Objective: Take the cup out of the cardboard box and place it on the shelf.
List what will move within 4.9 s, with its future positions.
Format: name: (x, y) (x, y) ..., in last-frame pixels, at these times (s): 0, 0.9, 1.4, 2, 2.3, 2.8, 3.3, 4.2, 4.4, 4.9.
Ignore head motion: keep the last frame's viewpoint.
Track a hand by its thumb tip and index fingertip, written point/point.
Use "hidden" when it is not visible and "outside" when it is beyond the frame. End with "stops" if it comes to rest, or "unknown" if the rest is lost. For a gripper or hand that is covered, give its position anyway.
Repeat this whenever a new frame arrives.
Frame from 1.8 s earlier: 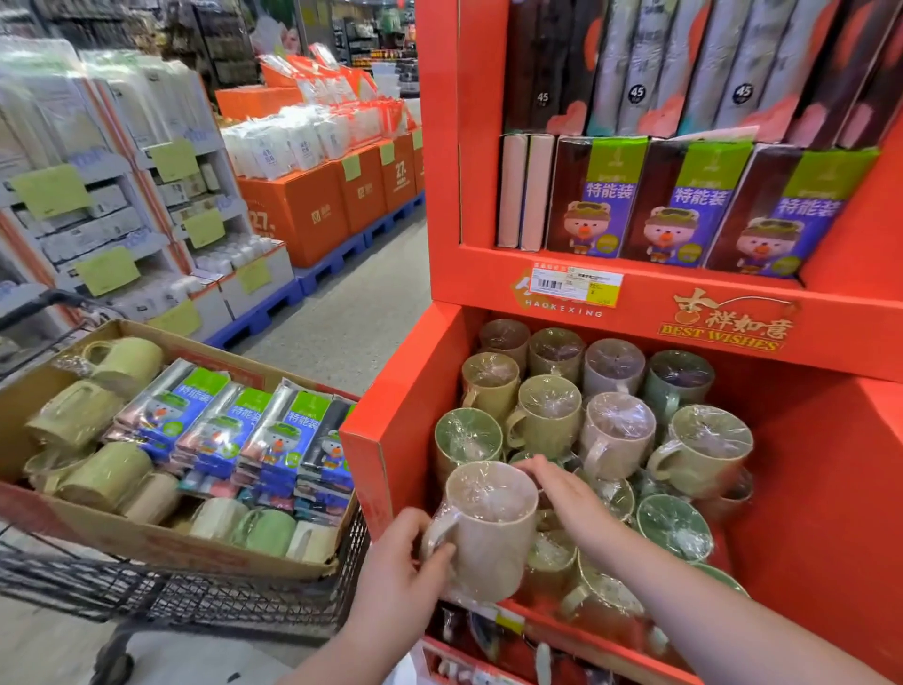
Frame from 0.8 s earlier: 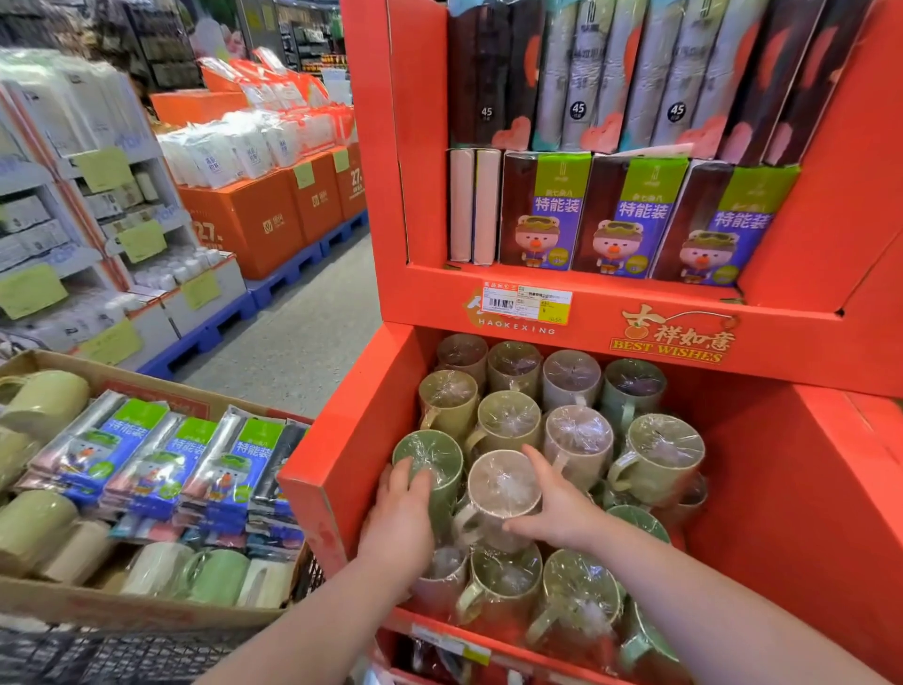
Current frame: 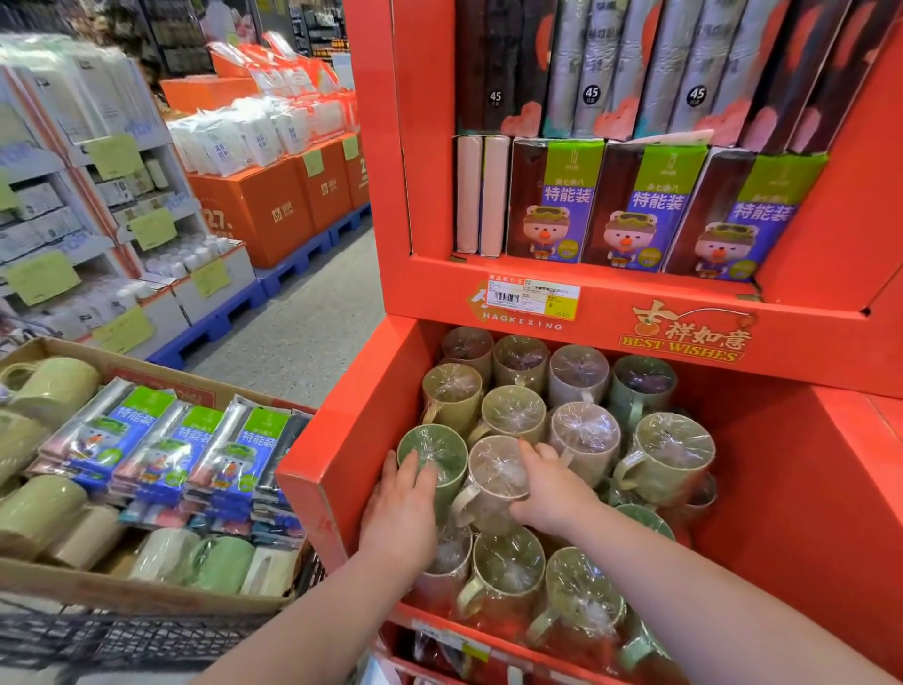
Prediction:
cream mug: (167, 556) (167, 556) (167, 556) (167, 556) (167, 556) (167, 556) (167, 556) (166, 555) (155, 551) (130, 526)
cream mug with black lettering: (269, 572) (269, 572) (269, 572) (269, 572) (269, 572) (269, 572) (259, 573) (263, 580) (263, 573) (241, 548)
left hand: (413, 501)/(431, 454) (448, 610)/(439, 594) (320, 675)/(309, 625) outside/(28, 651) (22, 655)/(33, 613) (97, 543)/(106, 515) (160, 536)/(159, 526) (160, 557)/(152, 560) (140, 537)/(136, 530) (117, 503)/(109, 508)
right hand: (511, 502)/(518, 427) (505, 596)/(486, 550) (380, 654)/(371, 629) (153, 668)/(165, 644) (180, 599)/(196, 574) (234, 550)/(244, 540) (240, 557)/(274, 557) (270, 558)/(282, 563) (262, 556)/(274, 561) (234, 522)/(255, 522)

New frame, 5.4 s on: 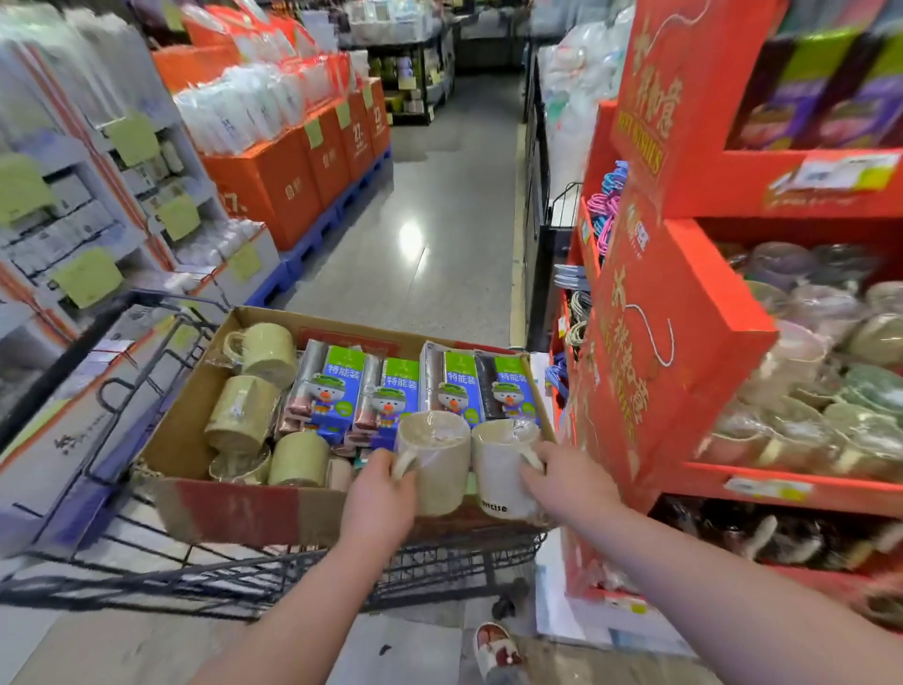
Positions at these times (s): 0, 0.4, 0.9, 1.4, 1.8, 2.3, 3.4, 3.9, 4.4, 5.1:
cream mug: (435, 460) (517, 512) (786, 552) outside outside (871, 409) (879, 373) outside outside outside
cream mug with black lettering: (506, 468) (604, 523) outside outside outside outside (877, 362) (884, 363) (890, 364) (862, 366)
left hand: (408, 468)/(402, 470) (486, 516)/(479, 511) (742, 545)/(729, 540) outside (895, 480)/outside (822, 425)/(826, 430) (844, 400)/(855, 406) outside outside/(888, 337) (869, 366)/(847, 357)
right hand: (523, 455)/(523, 458) (629, 519)/(629, 529) outside outside outside outside (837, 388)/(888, 404) outside outside outside

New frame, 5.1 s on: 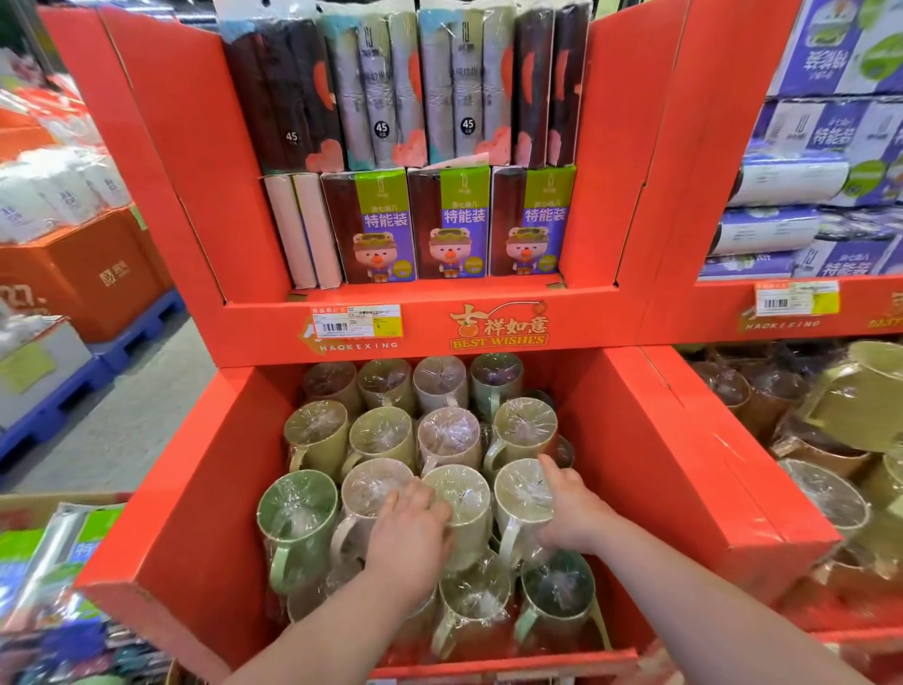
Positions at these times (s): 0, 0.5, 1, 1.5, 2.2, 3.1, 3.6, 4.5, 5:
cream mug: (528, 508) (525, 505) (542, 488) stops
left hand: (449, 517)/(448, 500) (452, 535)/(447, 497) (400, 604)/(387, 562) outside outside outside outside outside outside
right hand: (535, 534)/(540, 446) (531, 531)/(532, 446) (450, 593)/(430, 558) outside/(300, 680) outside outside/(28, 676) outside outside outside

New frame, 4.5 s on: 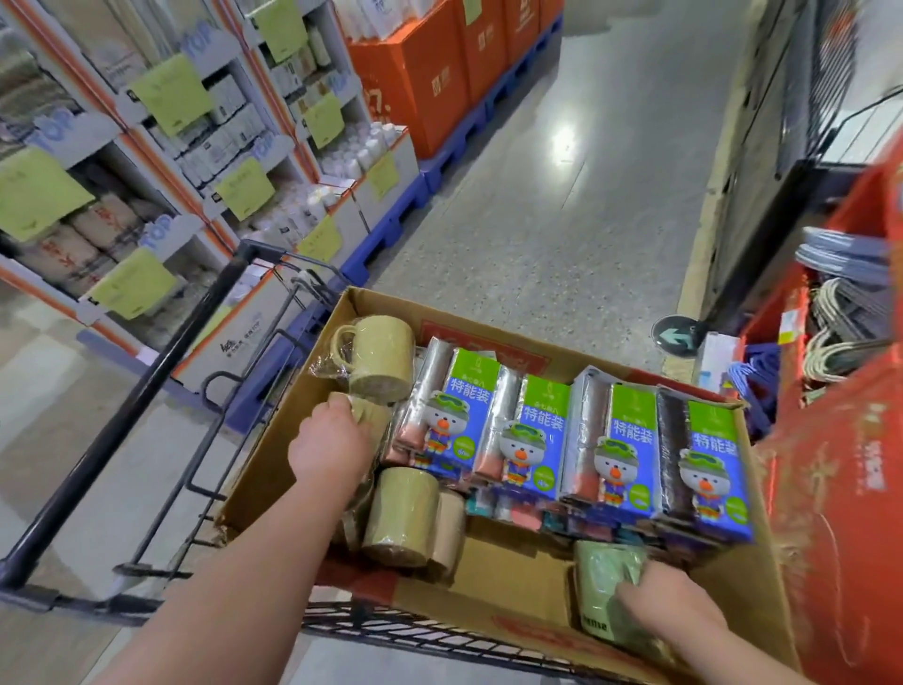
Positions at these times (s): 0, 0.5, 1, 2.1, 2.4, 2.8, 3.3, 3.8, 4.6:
mint green mug with black lettering: (610, 590) (595, 565) (614, 581) outside hidden hidden hidden hidden outside
olive yellow mug: (364, 431) (385, 455) (467, 534) outside hidden hidden hidden hidden hidden
left hand: (364, 412)/(347, 406) (358, 433)/(354, 435) (431, 520)/(423, 501) outside unknown
right hand: (620, 584)/(631, 578) (611, 565)/(610, 559) (645, 629)/(639, 622) unknown

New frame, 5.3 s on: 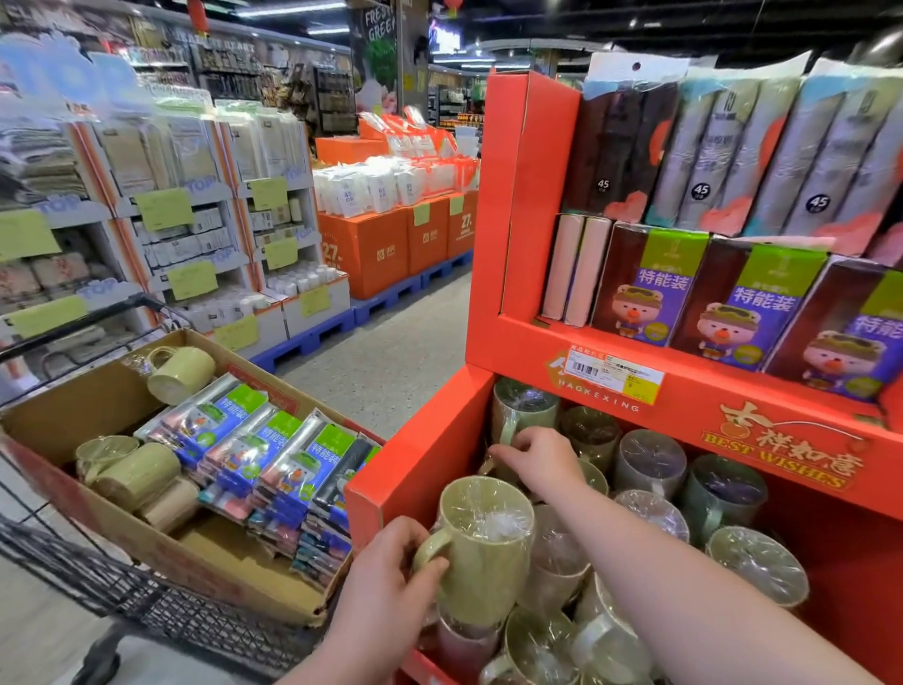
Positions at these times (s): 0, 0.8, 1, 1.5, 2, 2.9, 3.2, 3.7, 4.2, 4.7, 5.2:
olive yellow mug: (484, 548) (596, 480) (601, 462) (585, 454) (591, 459) (591, 459) (591, 459) hidden hidden hidden hidden
left hand: (441, 561)/(432, 561) (511, 524)/(497, 477) (490, 536)/(484, 501) (479, 559)/(473, 524) (488, 578)/(474, 532) outside/(318, 635) outside/(188, 669) outside/(80, 646) (83, 532)/(92, 511) (106, 460)/(118, 446) (101, 427)/(115, 416)
right hand: (492, 441)/(514, 461) (580, 493)/(628, 439) (590, 468)/(632, 427) (574, 467)/(613, 420) (586, 476)/(641, 419) outside/(449, 665) outside/(309, 665) (177, 644)/(191, 597) (183, 511)/(190, 485) (177, 472)/(185, 458) (115, 466)/(170, 466)

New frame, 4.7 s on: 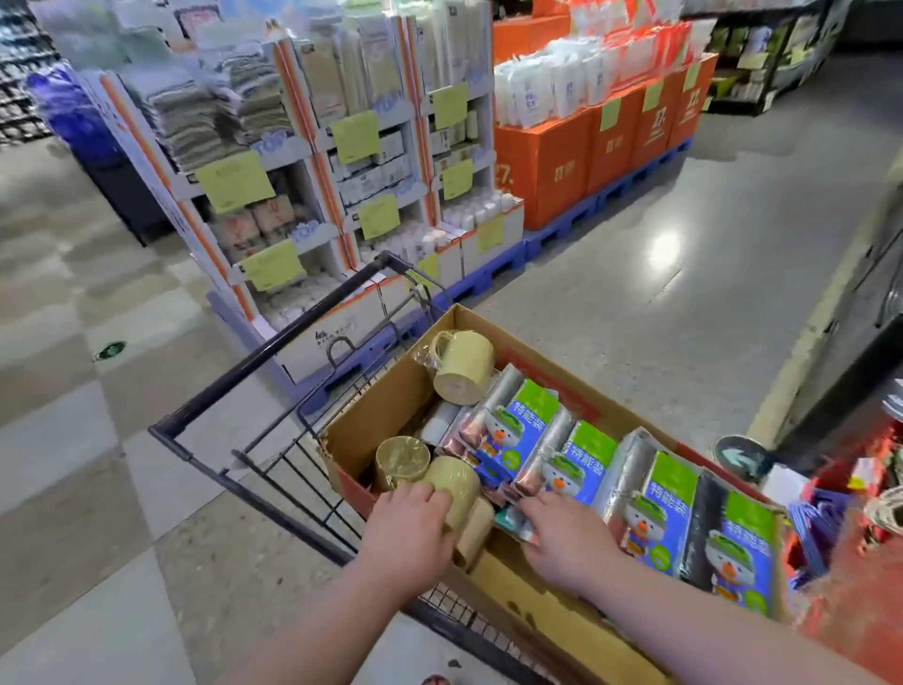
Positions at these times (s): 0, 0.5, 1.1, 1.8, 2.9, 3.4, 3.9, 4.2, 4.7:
olive yellow mug: (451, 489) (439, 494) (448, 494) (481, 438) (360, 320) (361, 318) (395, 316) (441, 336) (576, 477)
olive yellow mug with black lettering: (464, 366) (464, 366) (464, 366) (464, 366) (462, 356) (460, 354) (481, 359) (529, 377) (677, 556)
left hand: (455, 521)/(453, 491) (414, 450)/(417, 429) (421, 448)/(430, 431) (447, 419)/(450, 423) (329, 316)/(331, 319) (334, 314)/(337, 313) (370, 308)/(370, 309) (420, 326)/(420, 325) (548, 450)/(541, 448)
right hand: (526, 535)/(518, 504) (426, 492)/(469, 486) (432, 486)/(472, 488) (479, 447)/(495, 438) (424, 361)/(446, 339) (424, 354)/(440, 352) (475, 351)/(482, 364) (532, 384)/(535, 398) (683, 594)/(689, 597)

